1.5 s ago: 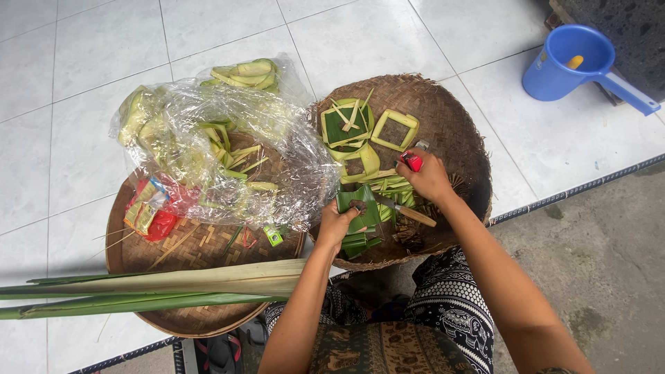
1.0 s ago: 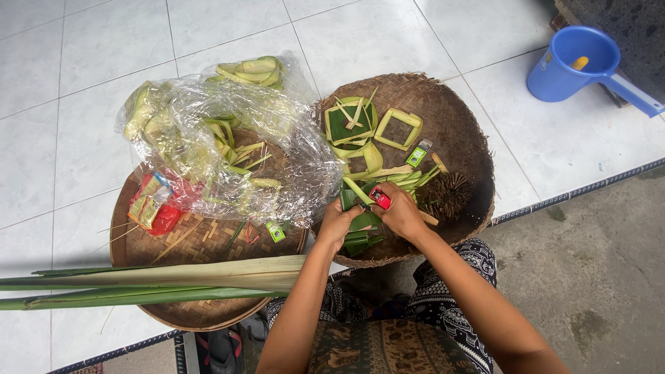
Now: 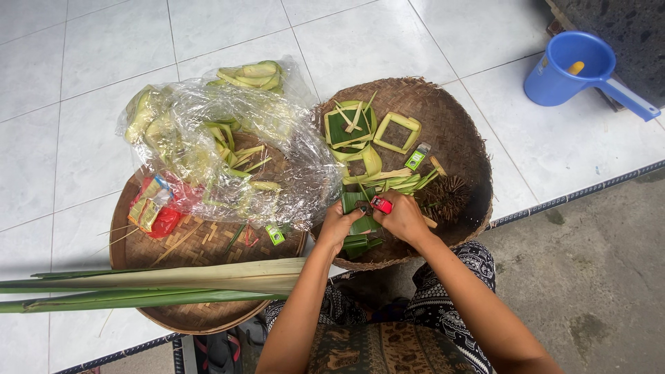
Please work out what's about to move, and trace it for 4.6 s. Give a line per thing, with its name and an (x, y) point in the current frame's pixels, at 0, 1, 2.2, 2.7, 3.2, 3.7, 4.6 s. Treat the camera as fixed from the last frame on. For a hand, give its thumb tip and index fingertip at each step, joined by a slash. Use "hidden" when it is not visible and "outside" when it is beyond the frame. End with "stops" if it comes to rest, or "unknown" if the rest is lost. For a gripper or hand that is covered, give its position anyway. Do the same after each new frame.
red stapler: (382, 205) (387, 208) (407, 233) (388, 225) (428, 195) (496, 186) (454, 186)
green banana leaf square: (359, 212) (361, 212) (367, 221) (368, 221) (385, 205) (452, 178) (417, 208)
square palm leaf frame: (397, 133) (397, 133) (397, 133) (397, 133) (397, 133) (387, 135) (427, 214)
pair of pale palm leaf strips: (365, 195) (364, 201) (375, 206) (377, 205) (388, 199) (455, 173) (418, 194)
left hand: (363, 210)/(364, 205) (365, 208)/(365, 206) (368, 216)/(370, 211) (368, 215)/(372, 214) (369, 204)/(372, 197) (398, 153)/(391, 139) (409, 199)/(410, 184)
right hand: (377, 213)/(378, 200) (379, 216)/(380, 203) (384, 219)/(381, 218) (376, 215)/(377, 219) (410, 201)/(418, 187) (479, 180)/(495, 174) (432, 196)/(442, 177)

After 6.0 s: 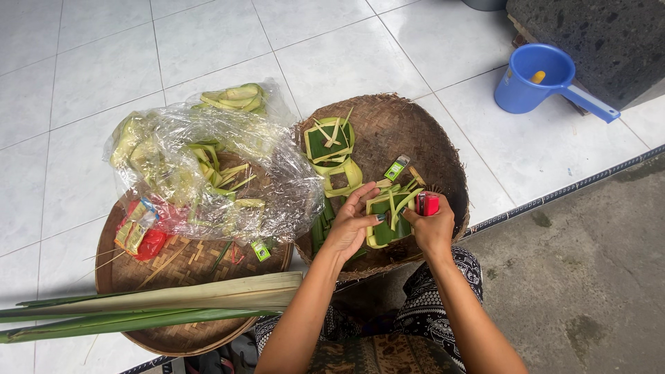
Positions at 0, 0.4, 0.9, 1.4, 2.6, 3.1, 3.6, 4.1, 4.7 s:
red stapler: (427, 205) (434, 199) (426, 196) (421, 199) (389, 209) (367, 212) (364, 209) (410, 185) (407, 212)
green banana leaf square: (391, 219) (395, 215) (389, 210) (377, 204) (371, 203) (363, 231) (361, 226) (330, 135) (334, 150)
square palm leaf frame: (391, 218) (395, 215) (389, 212) (377, 205) (372, 205) (363, 232) (361, 229) (330, 137) (334, 152)
pair of pale palm leaf strips: (396, 211) (400, 206) (394, 204) (381, 199) (376, 196) (363, 175) (348, 152) (332, 125) (336, 144)
left hand: (379, 219)/(375, 186) (388, 230)/(387, 213) (376, 217)/(373, 203) (365, 214)/(363, 194) (357, 211)/(352, 202) (347, 219)/(348, 214) (347, 220)/(353, 204) (319, 146)/(297, 130) (339, 187)/(343, 179)
right hand: (406, 209)/(420, 197) (412, 204)/(426, 195) (408, 204)/(422, 194) (399, 204)/(415, 190) (383, 207)/(389, 210) (366, 223)/(363, 190) (366, 218)/(368, 203) (400, 182)/(408, 170) (418, 186)/(397, 195)

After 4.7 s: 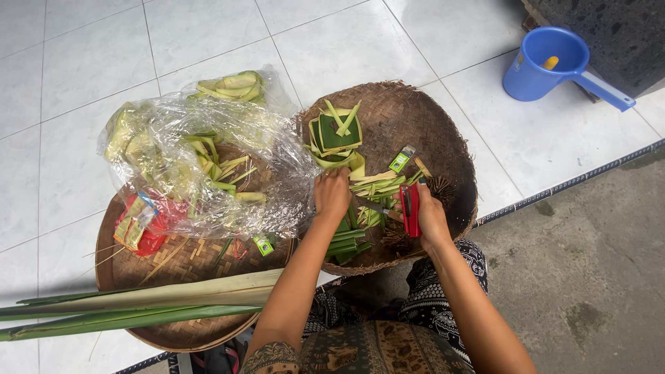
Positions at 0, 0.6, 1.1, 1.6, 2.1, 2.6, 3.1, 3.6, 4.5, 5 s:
red stapler: (410, 209) (418, 192) (344, 228) (387, 217) (386, 208) (389, 217) (401, 219) (398, 213) (420, 185) (413, 190)
square palm leaf frame: (345, 166) (375, 196) (362, 189) stops
left hand: (340, 184)/(345, 174) (341, 209)/(362, 205) (320, 209)/(335, 199) (353, 227)/(356, 214) (366, 223)/(359, 218) (366, 230)/(366, 222) (365, 223)/(359, 224) (360, 222)/(354, 219) (357, 223)/(364, 217) (356, 222)/(364, 216)
right hand: (423, 183)/(400, 191) (405, 199)/(408, 195) (357, 230)/(348, 218) (371, 213)/(368, 206) (369, 214)/(378, 202) (375, 224)/(377, 214) (378, 218)/(382, 215) (379, 217)/(382, 212) (412, 194)/(418, 181) (404, 203)/(408, 188)

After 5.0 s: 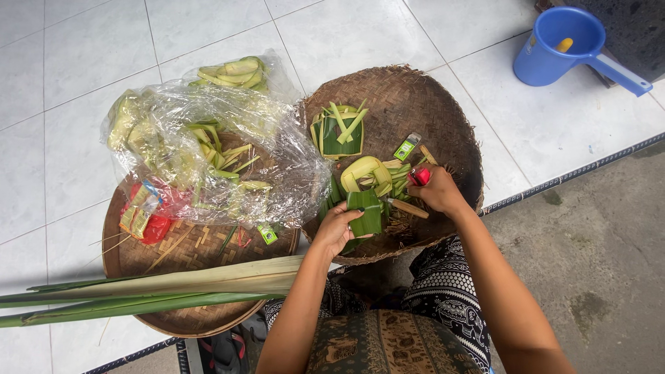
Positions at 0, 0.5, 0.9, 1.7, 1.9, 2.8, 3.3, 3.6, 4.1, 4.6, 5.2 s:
red stapler: (419, 177) (407, 189) (410, 177) (430, 151) (418, 153) (423, 152) (387, 185) (382, 195) (396, 193) (403, 195) (397, 188)
right hand: (409, 191)/(413, 175) (419, 196)/(407, 180) (401, 190)/(403, 173) (418, 164)/(424, 153) (415, 169)/(426, 160) (410, 170)/(423, 164) (376, 202)/(377, 185) (371, 202)/(374, 189) (379, 200)/(384, 190) (383, 200)/(394, 184) (380, 193)/(388, 187)

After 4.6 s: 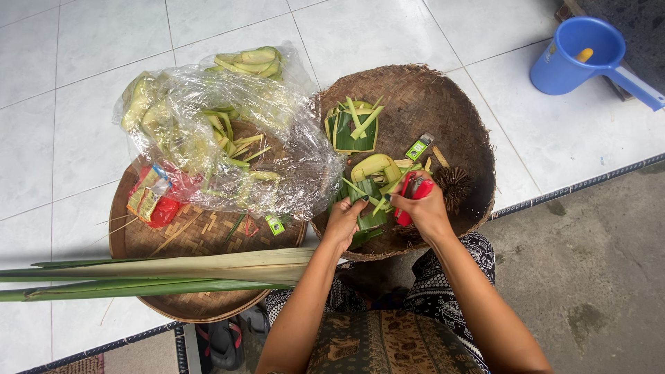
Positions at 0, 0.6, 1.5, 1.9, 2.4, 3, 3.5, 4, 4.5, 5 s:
red stapler: (412, 195) (405, 189) (413, 228) (413, 218) (413, 205) (454, 169) (428, 173) (407, 183) (419, 190) (408, 189)
square palm leaf frame: (376, 173) (376, 173) (376, 173) (376, 173) (376, 173) (375, 179) (388, 188) (389, 189) (393, 187) (396, 189)
green banana leaf square: (367, 205) (370, 206) (378, 221) (378, 219) (377, 212) (412, 171) (393, 186) stops
pair of pale palm leaf strips: (372, 199) (372, 200) (380, 211) (379, 214) (379, 207) (416, 167) (395, 183) stops
left hand: (364, 201)/(368, 200) (371, 208)/(372, 205) (378, 216)/(384, 216) (376, 214)/(382, 214) (374, 208)/(378, 206) (359, 194)/(345, 178) (372, 193)/(364, 180) (379, 195)/(372, 185) (373, 190)/(369, 178) (377, 195)/(373, 182)
right hand: (391, 199)/(403, 184) (388, 192)/(396, 187) (391, 219)/(389, 212) (384, 218)/(387, 213) (399, 202)/(396, 193) (434, 171)/(447, 160) (413, 180)/(424, 164) (409, 187)/(418, 167) (412, 194)/(421, 177) (408, 192)/(408, 188)

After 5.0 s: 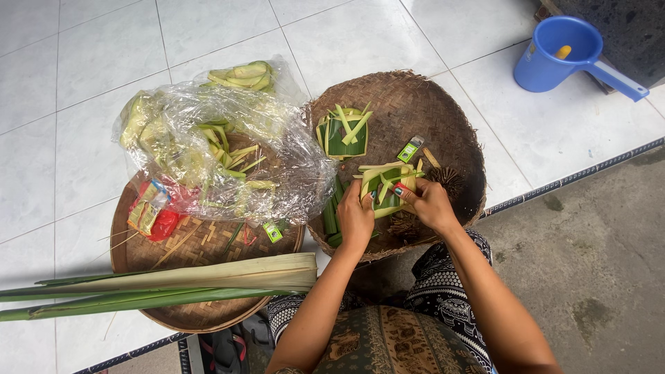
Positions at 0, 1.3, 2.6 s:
red stapler: (400, 190) (379, 195) (385, 154)
square palm leaf frame: (388, 190) (381, 211) (346, 140)
green banana leaf square: (387, 190) (382, 211) (347, 138)
pair of pale palm leaf strips: (387, 184) hidden (354, 139)
left hand: (370, 196)/(366, 184) (366, 201)/(368, 185) (342, 150)/(313, 148)
right hand: (400, 192)/(400, 189) (390, 203)/(384, 186) (366, 148)/(378, 152)

